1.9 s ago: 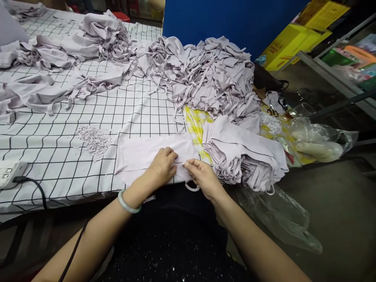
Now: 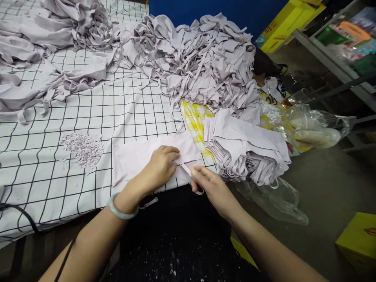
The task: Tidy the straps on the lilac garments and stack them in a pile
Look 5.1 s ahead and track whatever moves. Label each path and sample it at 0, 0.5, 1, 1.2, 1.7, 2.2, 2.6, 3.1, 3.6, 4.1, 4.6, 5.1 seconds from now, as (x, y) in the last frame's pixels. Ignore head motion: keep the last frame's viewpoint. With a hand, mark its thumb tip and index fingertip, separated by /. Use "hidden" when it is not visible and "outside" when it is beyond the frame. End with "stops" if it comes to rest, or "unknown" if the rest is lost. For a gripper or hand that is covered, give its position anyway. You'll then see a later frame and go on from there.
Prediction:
lilac strapped garment: (153, 159) (159, 161) (156, 173) (154, 175) (141, 180) (147, 177) (150, 175) (152, 172) (152, 171) (153, 169) (157, 163) (154, 160)
left hand: (177, 161)/(183, 157) (172, 157)/(176, 148) (127, 211)/(143, 204) (138, 211)/(146, 207) (131, 209)/(140, 204) (137, 218)/(141, 216) (140, 217)/(143, 220) (143, 218)/(150, 215) (146, 216)/(146, 214) (148, 214)/(149, 217) (142, 174)/(147, 174) (141, 171)/(144, 175)
right hand: (190, 171)/(189, 173) (203, 200)/(204, 190) (139, 237)/(139, 240) (153, 254)/(146, 238) (128, 175)/(128, 177) (137, 218)/(142, 228) (143, 219)/(147, 231) (148, 212)/(155, 224) (148, 214)/(158, 226) (148, 216)/(150, 221) (151, 180)/(152, 187) (149, 172)/(147, 177)

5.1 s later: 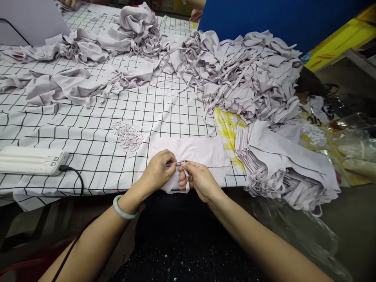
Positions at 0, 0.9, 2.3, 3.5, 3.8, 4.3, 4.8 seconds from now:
lilac strapped garment: (188, 155) (189, 158) (203, 166) (364, 216) (294, 151) (291, 153) (291, 153)
left hand: (174, 163)/(176, 167) (172, 169)/(182, 165) (157, 149)/(161, 148) (325, 166)/(303, 173) (271, 122)/(265, 121) (278, 134)/(279, 124) (255, 140)/(243, 120)
right hand: (181, 166)/(180, 169) (190, 194)/(185, 206) (280, 164)/(278, 158) outside (364, 154)/(357, 153) (331, 150)/(325, 141) (283, 123)/(280, 115)

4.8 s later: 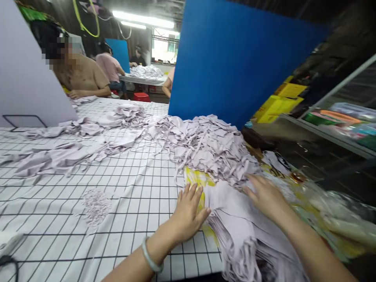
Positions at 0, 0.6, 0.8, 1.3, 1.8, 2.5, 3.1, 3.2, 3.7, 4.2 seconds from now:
lilac strapped garment: hidden (162, 139) (156, 176) (138, 259) (129, 264) (174, 245) (162, 239) (158, 237) (167, 229) (162, 247)
left hand: (212, 212)/(203, 187) (133, 176)/(144, 178) (153, 189)/(155, 187) (126, 257)/(135, 272) (150, 255)/(161, 239) (127, 237)/(132, 236) (126, 228)/(120, 211) (135, 237)/(132, 227) (131, 220)/(140, 204) (119, 254)/(126, 238)
right hand: (241, 188)/(238, 179) (152, 165)/(153, 168) outside (163, 248)/(157, 244) (186, 238)/(195, 256) (207, 242)/(201, 239) (193, 210)/(195, 205) (181, 231)/(181, 226) (200, 230)/(199, 233) (203, 247)/(201, 241)

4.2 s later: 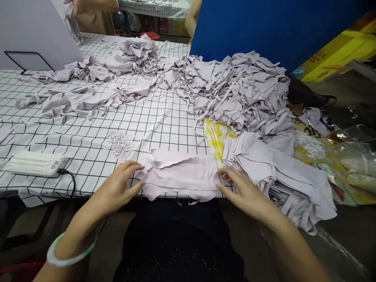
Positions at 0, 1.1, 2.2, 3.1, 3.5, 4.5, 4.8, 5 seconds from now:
lilac strapped garment: (181, 174) (179, 185) (170, 164) (178, 165) (181, 164) (180, 167) stops
right hand: (218, 178)/(217, 174) (226, 173)/(225, 176) (170, 140)/(172, 145) (213, 190)/(211, 191) (205, 205)/(201, 207) (222, 172)/(213, 175) (204, 195)/(202, 203) (203, 202)/(196, 202)

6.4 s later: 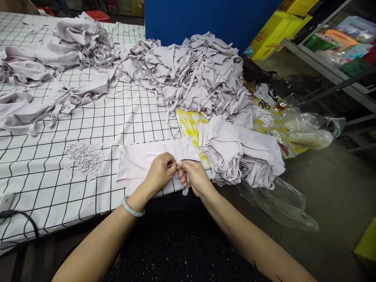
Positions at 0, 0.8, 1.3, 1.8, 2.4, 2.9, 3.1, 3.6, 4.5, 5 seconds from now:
lilac strapped garment: (154, 161) (159, 161) (160, 170) (143, 181) (146, 176) (151, 173) (151, 171) (157, 163) (155, 158) (154, 158)
left hand: (174, 164)/(176, 167) (173, 162)/(176, 150) (136, 207)/(145, 202) (143, 209)/(151, 204) (128, 205)/(129, 205) (139, 216)/(138, 216) (142, 214)/(139, 217) (141, 174)/(145, 176) (141, 170)/(141, 174) (141, 169)/(141, 174)
right hand: (179, 164)/(179, 169) (202, 203)/(202, 195) (155, 231)/(152, 228) (124, 193)/(124, 188) (124, 214)/(133, 221) (135, 216)/(146, 226) (139, 215)/(150, 224) (144, 181)/(147, 184) (145, 165)/(154, 163) (145, 166)/(153, 163)

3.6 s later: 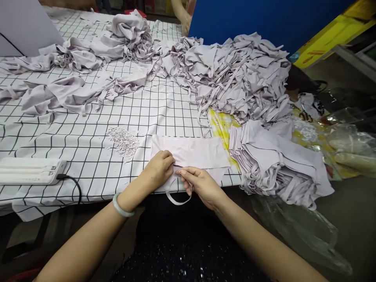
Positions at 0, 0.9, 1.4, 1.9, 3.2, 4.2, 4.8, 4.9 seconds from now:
left hand: (170, 164)/(175, 166) (173, 160)/(172, 163) (173, 159)/(173, 163) (173, 158)/(173, 163) (173, 158)/(172, 162) (173, 159)/(172, 163) (154, 146)/(157, 142) (152, 138)/(150, 138)
right hand: (179, 170)/(179, 174) (178, 155)/(185, 156) (178, 156)/(184, 156) (179, 155)/(186, 155) (179, 156)/(186, 155) (176, 158)/(182, 155) (211, 175)/(210, 172) (220, 148)/(221, 149)

